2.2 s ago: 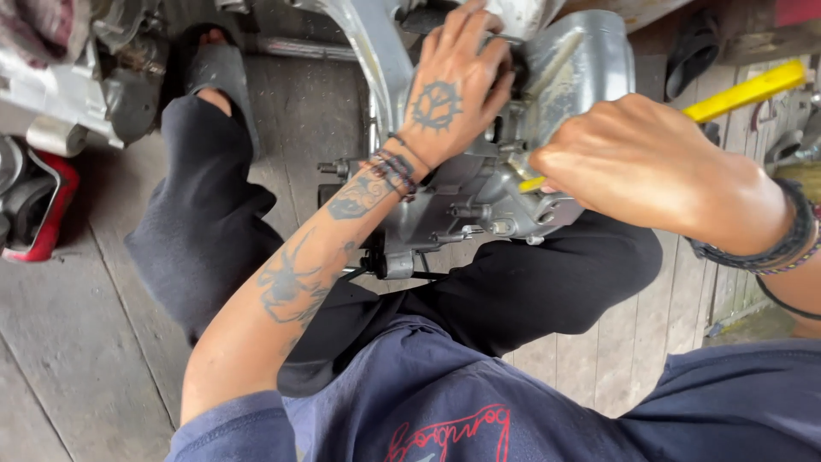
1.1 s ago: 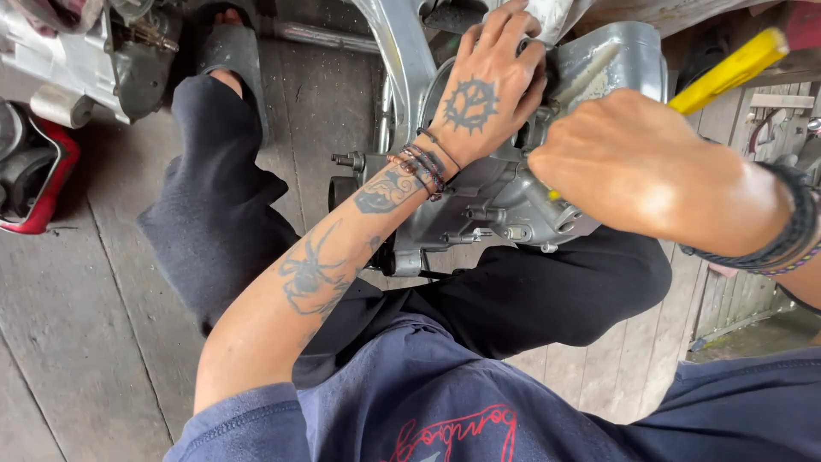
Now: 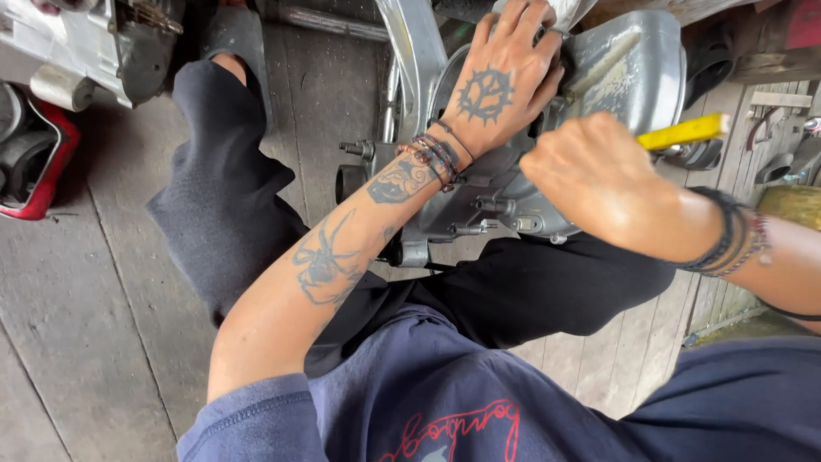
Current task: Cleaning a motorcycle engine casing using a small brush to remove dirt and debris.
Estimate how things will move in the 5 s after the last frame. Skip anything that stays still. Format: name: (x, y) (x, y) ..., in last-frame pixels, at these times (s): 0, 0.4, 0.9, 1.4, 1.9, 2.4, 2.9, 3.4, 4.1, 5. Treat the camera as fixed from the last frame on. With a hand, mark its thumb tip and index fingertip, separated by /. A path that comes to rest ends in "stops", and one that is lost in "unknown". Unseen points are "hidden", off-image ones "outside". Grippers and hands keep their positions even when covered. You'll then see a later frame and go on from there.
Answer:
yellow-handled wire brush: (618, 148) (627, 152) (690, 167) (701, 206) (693, 236) (622, 247) (507, 246) (642, 217) (626, 238) (658, 186)
silver motorcycle engine casing: (526, 135) (525, 135) (526, 135) (526, 136) (529, 140) (541, 144) (540, 132) (503, 121) (498, 126) (519, 131)
left hand: (554, 67)/(548, 50) (555, 67)/(549, 49) (554, 68)/(552, 46) (554, 66)/(551, 54) (562, 62)/(552, 59) (576, 74)/(560, 76) (461, 12)/(460, 14) outside outside outside
right hand: (568, 168)/(579, 183) (574, 165)/(583, 181) (624, 185)/(603, 165) (676, 198)/(676, 192) (678, 234)/(695, 219) (606, 247)/(616, 247) (498, 260)/(519, 236) (597, 215)/(670, 216) (621, 230)/(656, 233) (645, 199)/(684, 197)

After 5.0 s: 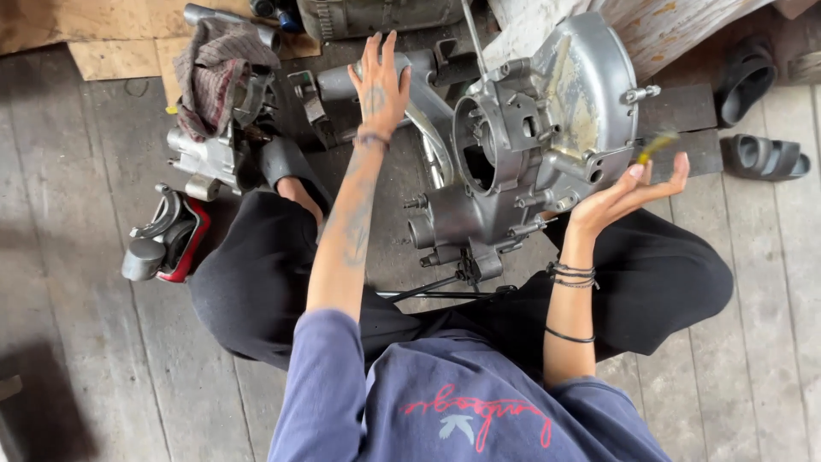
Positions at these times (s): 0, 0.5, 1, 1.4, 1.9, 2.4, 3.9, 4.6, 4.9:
yellow-handled wire brush: (648, 155) (527, 207) (400, 146) (399, 139) (410, 161) (404, 160) (414, 176) (416, 177) (418, 169)
silver motorcycle engine casing: (520, 148) (502, 146) stops
left hand: (407, 71)/(393, 41) (509, 215)/(510, 209) (421, 134)/(419, 139) (429, 134)/(419, 138) (433, 152)/(428, 156) (430, 153)/(421, 154) (453, 174)/(450, 175) (446, 180)/(451, 180) (446, 178)/(449, 174)
right hand: (639, 169)/(678, 158) (518, 220)/(534, 215) (516, 212)/(518, 199) (592, 196)/(596, 185) (635, 178)/(640, 166) (621, 145)/(629, 119) (611, 164)/(617, 138) stops

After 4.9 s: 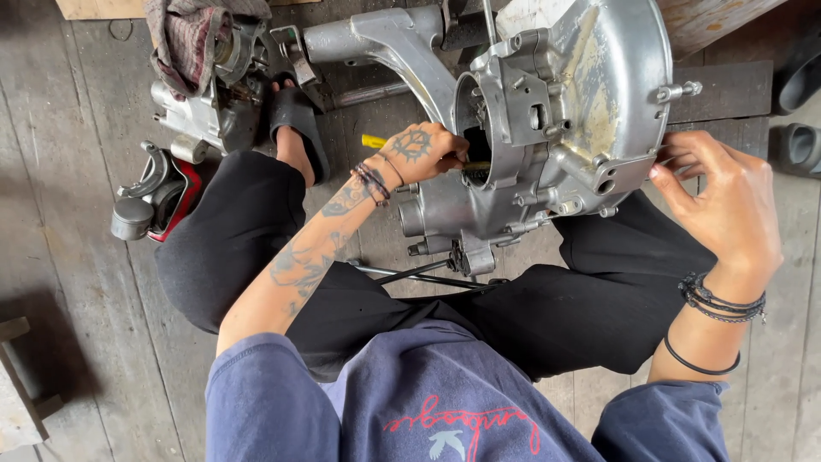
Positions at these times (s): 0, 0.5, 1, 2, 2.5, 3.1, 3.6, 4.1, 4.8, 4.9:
yellow-handled wire brush: (425, 154) (424, 150) (434, 112) (408, 116) (412, 130) (422, 115) (420, 112) (416, 110) stops
left hand: (455, 167)/(460, 163) (451, 165)/(454, 159) (449, 126)/(448, 134) (441, 112)/(439, 112) (438, 109)/(428, 119) (451, 103)/(443, 107) (454, 96)/(446, 96) (448, 97)/(443, 100) (451, 97)/(445, 101) (456, 98)/(451, 97)

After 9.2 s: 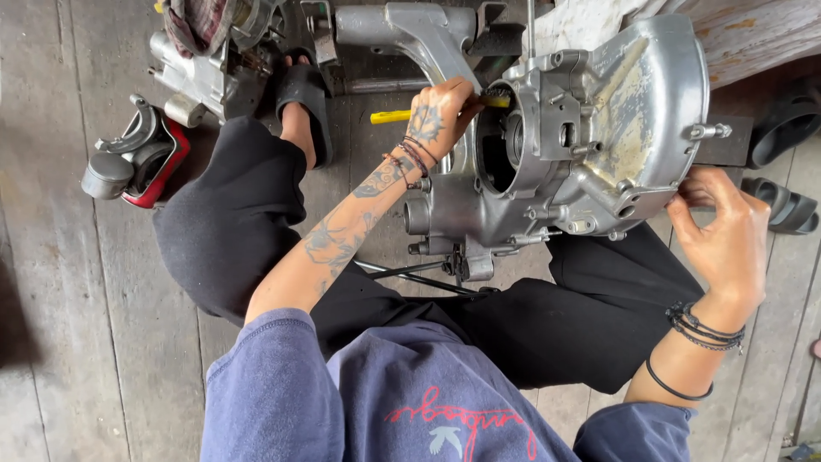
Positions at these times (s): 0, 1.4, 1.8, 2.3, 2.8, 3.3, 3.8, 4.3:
yellow-handled wire brush: (440, 109) (471, 85) (459, 86) (471, 78) (471, 80) (464, 75) stops
left hand: (479, 100)/(470, 100) (495, 118)/(489, 124) (491, 95)/(487, 98) (476, 92)/(476, 102) (485, 83)/(482, 98) stops

